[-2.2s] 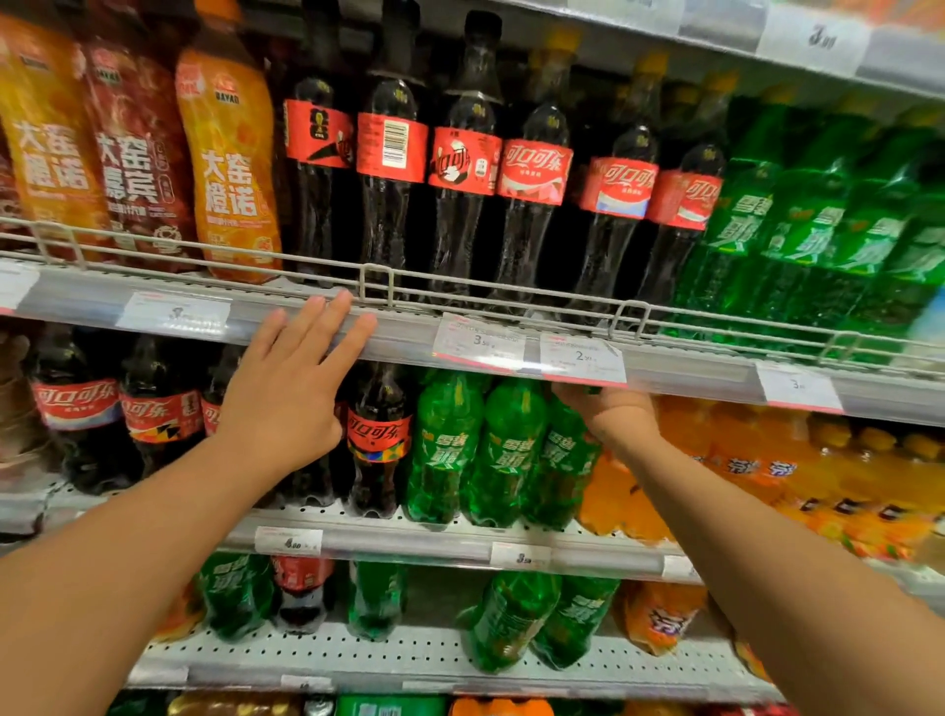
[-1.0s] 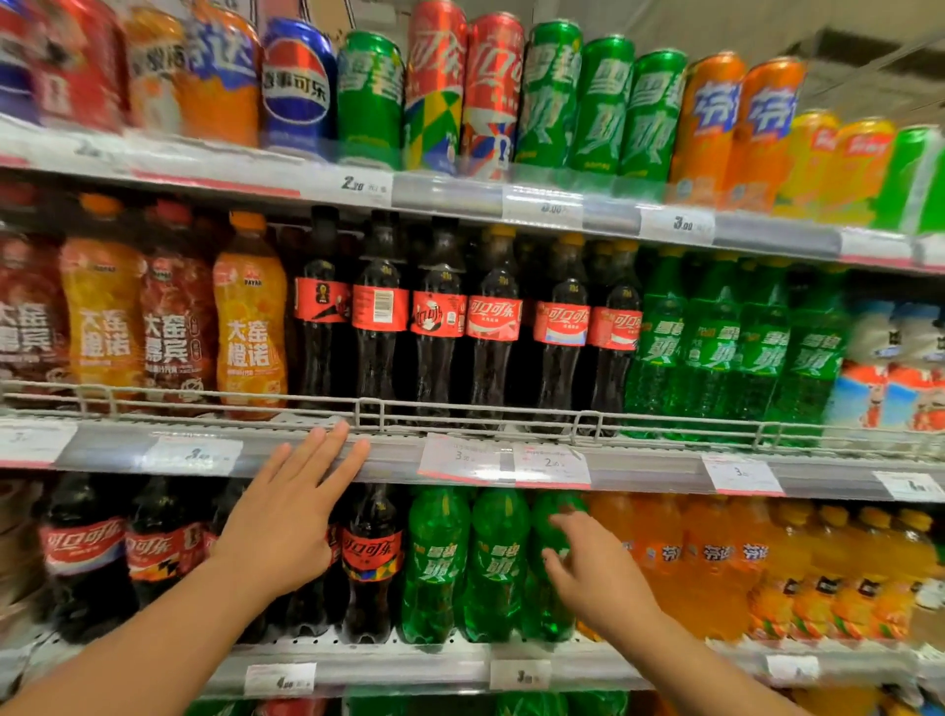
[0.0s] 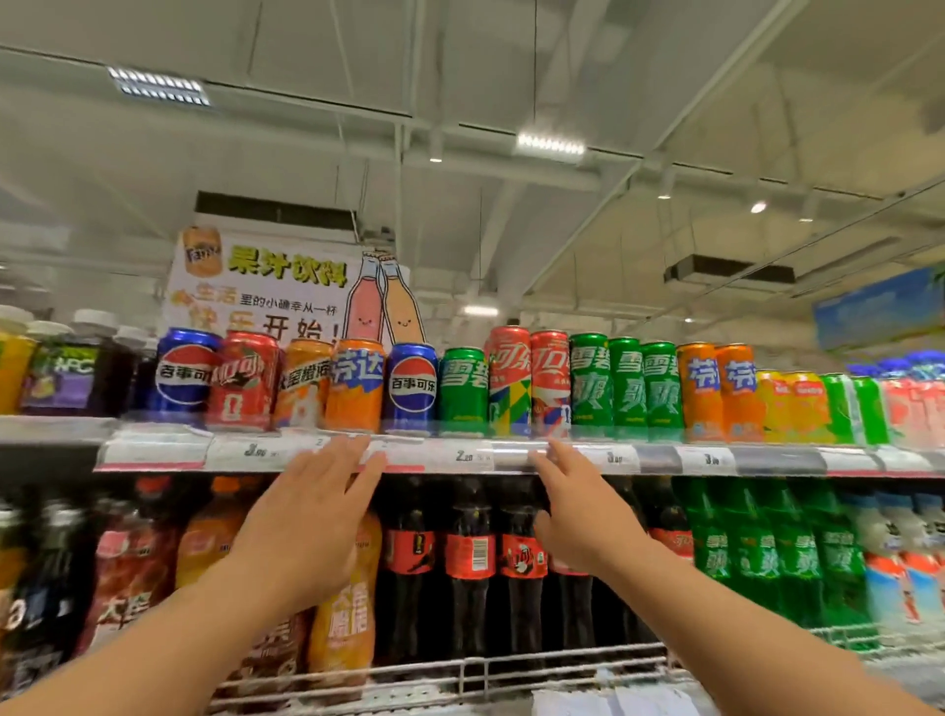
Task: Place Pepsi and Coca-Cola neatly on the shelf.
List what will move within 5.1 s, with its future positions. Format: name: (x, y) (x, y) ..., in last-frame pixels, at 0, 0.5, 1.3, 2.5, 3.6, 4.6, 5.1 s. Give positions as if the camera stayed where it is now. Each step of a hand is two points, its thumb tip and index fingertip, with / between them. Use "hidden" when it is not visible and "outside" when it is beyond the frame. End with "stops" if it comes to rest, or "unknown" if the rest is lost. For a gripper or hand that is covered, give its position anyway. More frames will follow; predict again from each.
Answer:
blue Pepsi can: (412, 388) (412, 388) (412, 388) (412, 385) (292, 286) (246, 380) (244, 376)
red Coca-Cola can: (244, 381) (244, 381) (244, 381) (246, 366) (195, 343) (43, 452) (155, 477)
left hand: (360, 525)/(382, 438) (405, 523)/(421, 438) (290, 515)/(317, 433) (282, 418)/(279, 358) (215, 376)/(171, 300) (79, 463)/(34, 385) (192, 491)/(159, 367)
right hand: (541, 505)/(532, 440) (554, 511)/(534, 441) (442, 526)/(432, 480) (383, 379)/(415, 337) (262, 281)/(282, 225) (211, 373)/(246, 345) (86, 453)/(132, 400)

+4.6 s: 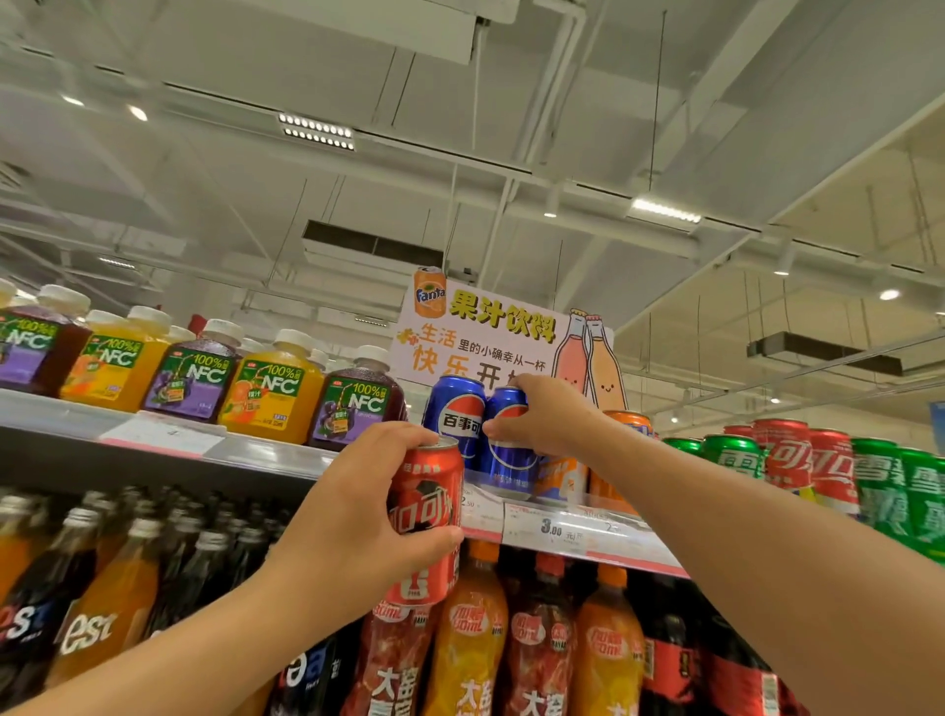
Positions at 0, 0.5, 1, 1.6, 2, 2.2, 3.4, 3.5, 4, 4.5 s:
red Coca-Cola can: (424, 517) (557, 574) (806, 561) (729, 430) (684, 469) stops
Coca-Cola bottle with black cap: (669, 672) (669, 672) (669, 672) (669, 672) (669, 672) (669, 672) (669, 672) (669, 672) (669, 672) outside
Coca-Cola bottle with black cap: (738, 687) (738, 687) (738, 687) (738, 687) (738, 687) (738, 687) (738, 687) (738, 687) (738, 687) outside
left hand: (468, 538)/(453, 448) (587, 594)/(562, 443) (800, 641)/(820, 475) (599, 615)/(635, 515) (564, 675)/(592, 561) (563, 667)/(590, 553) (575, 640)/(607, 533) (573, 642)/(607, 533) (629, 692)/(649, 591) (717, 651)/(661, 578)
right hand: (480, 428)/(504, 401) (533, 544)/(531, 476) (756, 585)/(748, 489) (727, 422)/(726, 372) (675, 454)/(666, 418) (667, 459)/(657, 427) (655, 580)/(674, 589) (652, 578)/(675, 587) (762, 627)/(760, 606) (731, 615)/(760, 630)

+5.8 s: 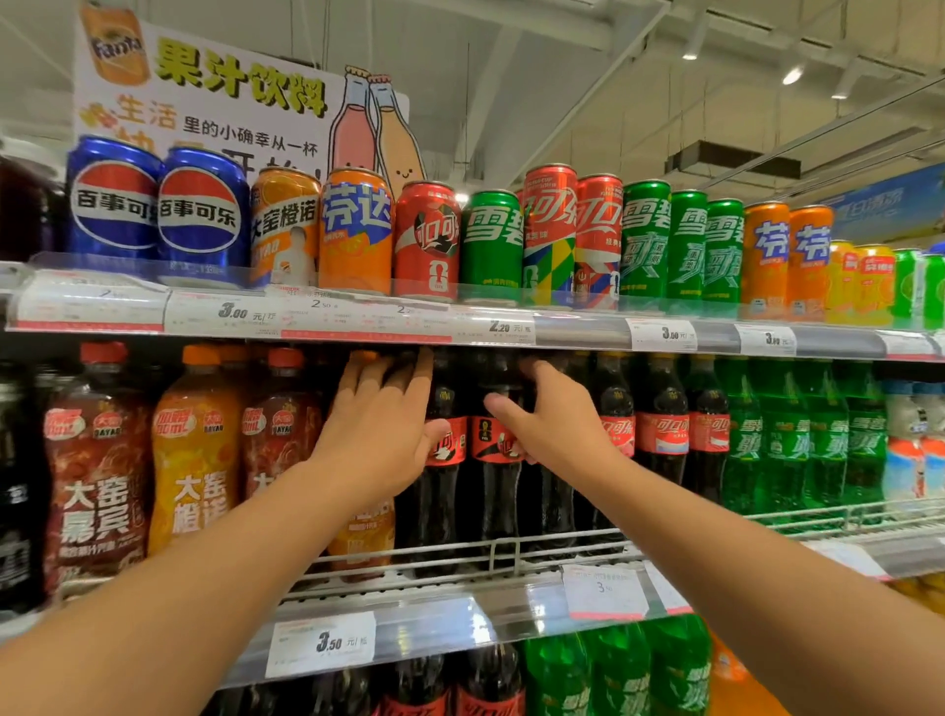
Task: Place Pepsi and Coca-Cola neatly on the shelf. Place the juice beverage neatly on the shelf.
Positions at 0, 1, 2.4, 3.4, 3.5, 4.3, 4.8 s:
Coca-Cola bottle with black cap: (440, 465) (457, 435) stops
Coca-Cola bottle with black cap: (499, 461) (440, 462) stops
dark red juice bottle: (96, 472) (96, 472) (88, 481) outside outside outside outside
orange juice bottle: (363, 509) (363, 509) (351, 472) outside outside outside (29, 472)
left hand: (444, 413)/(422, 343) (258, 676)/(294, 620) (126, 457)/(77, 372) outside outside outside outside
right hand: (493, 395)/(513, 379) (430, 607)/(435, 552) (322, 439)/(385, 370) outside outside outside outside

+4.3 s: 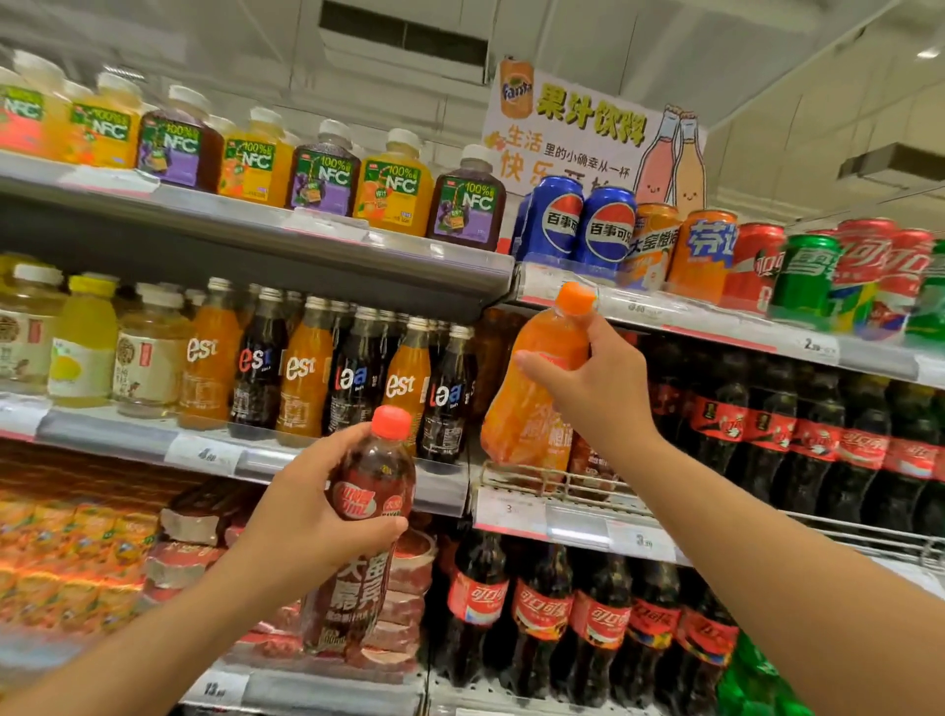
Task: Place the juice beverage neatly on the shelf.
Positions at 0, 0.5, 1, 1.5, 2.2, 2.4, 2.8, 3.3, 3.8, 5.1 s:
dark red juice bottle: (362, 531) (346, 491) (351, 488) (386, 485) (626, 488) (713, 495) (798, 456) (738, 403) (675, 428) (659, 426)
orange juice bottle: (537, 381) (503, 389) (506, 400) (498, 393) stops
left hand: (407, 529)/(390, 431) (381, 494)/(373, 406) (386, 488)/(377, 407) (422, 486)/(417, 404) (681, 538)/(601, 388) (772, 550)/(731, 461) (840, 500)/(801, 421) (595, 374)/(636, 298) (598, 377)/(639, 303) (589, 394)/(630, 306)
right hand: (516, 352)/(554, 313) (474, 359)/(501, 341) (478, 340)/(515, 352) (473, 370)/(498, 344) (615, 442)/(644, 408) (724, 452)/(736, 422) (794, 430)/(815, 382) (733, 397)/(754, 350) (658, 398)/(692, 379) (654, 434)/(693, 372)

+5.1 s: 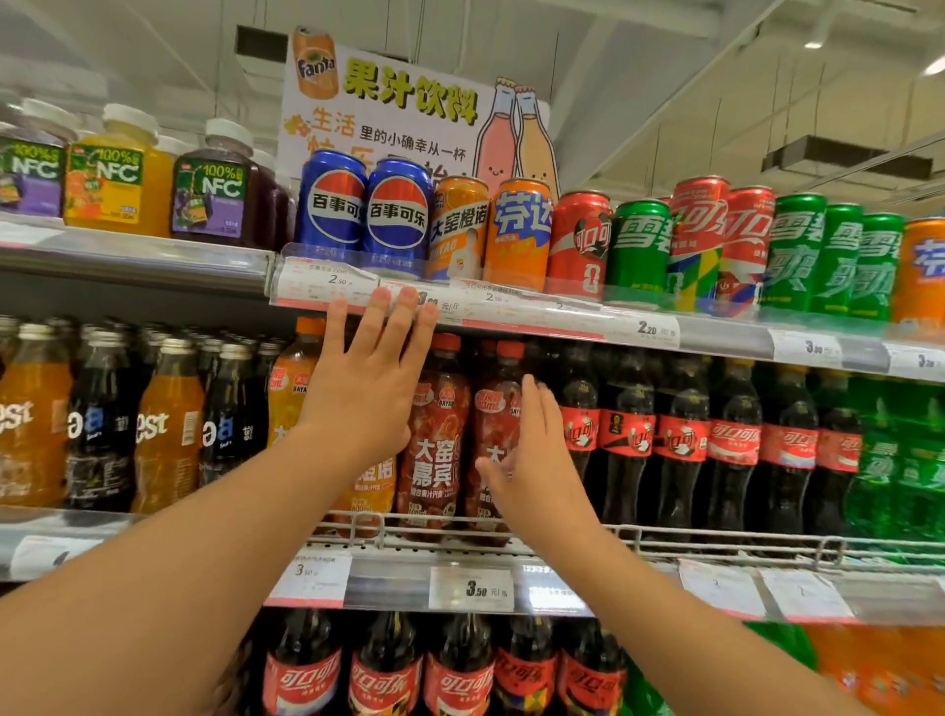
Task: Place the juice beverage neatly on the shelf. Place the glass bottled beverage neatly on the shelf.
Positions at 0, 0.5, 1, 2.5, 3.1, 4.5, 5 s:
orange est soda glass bottle: (167, 428) (167, 428) (167, 428) (167, 428) (167, 428) (203, 436) (154, 424)
left hand: (400, 414)/(420, 302) (305, 628)/(299, 561) (266, 677)/(302, 561) outside outside outside outside
right hand: (478, 456)/(518, 375) (473, 612)/(463, 575) (478, 618)/(469, 576) (195, 628)/(204, 531) (71, 641)/(95, 543) (132, 356)/(213, 340) (101, 352)/(127, 354)

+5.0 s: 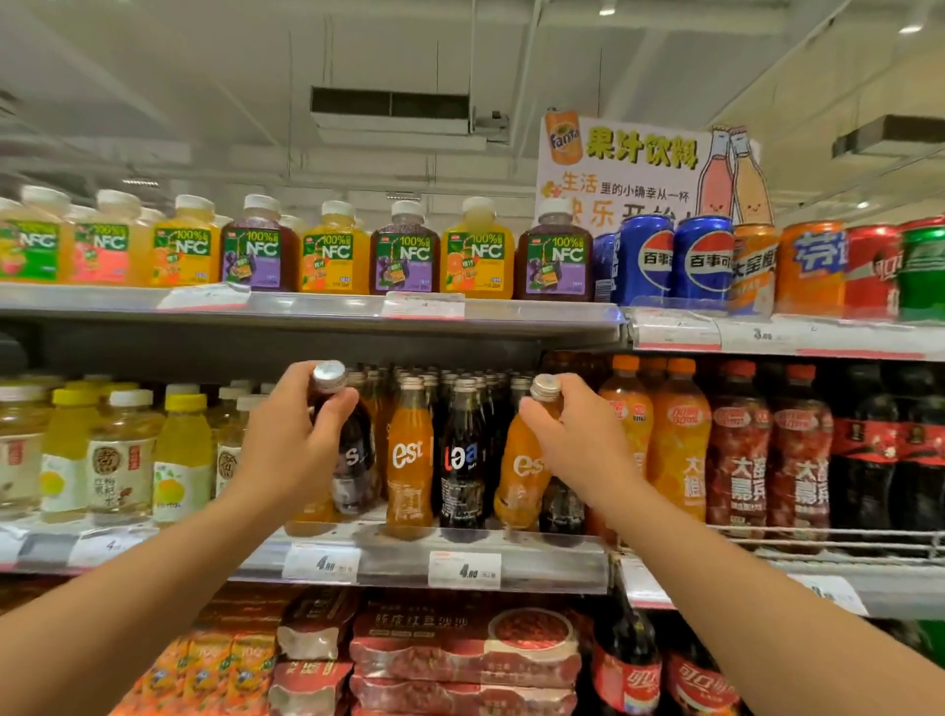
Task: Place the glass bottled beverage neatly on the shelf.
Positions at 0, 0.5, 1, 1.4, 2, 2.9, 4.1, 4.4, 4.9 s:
dark est cola glass bottle: (345, 440) (234, 585) (91, 615) (75, 634) (103, 625) (139, 624) (499, 542) (545, 469) (524, 437)
orange est soda glass bottle: (527, 453) (465, 557) (338, 556) (334, 426) (364, 453) stops
left hand: (351, 391)/(344, 374) (242, 492)/(240, 503) (79, 531)/(87, 531) (57, 544)/(82, 525) (99, 541)/(112, 522) (132, 540)/(151, 520) (404, 637)/(397, 542) (412, 632)/(415, 540) (395, 627)/(416, 537)
right hand: (525, 397)/(533, 398) (455, 458)/(461, 476) (318, 465)/(323, 474) (315, 363)/(331, 369) (347, 383)/(365, 392) (338, 407)/(385, 374) (434, 543)/(485, 493) (509, 472)/(534, 431) (491, 431)/(536, 382)

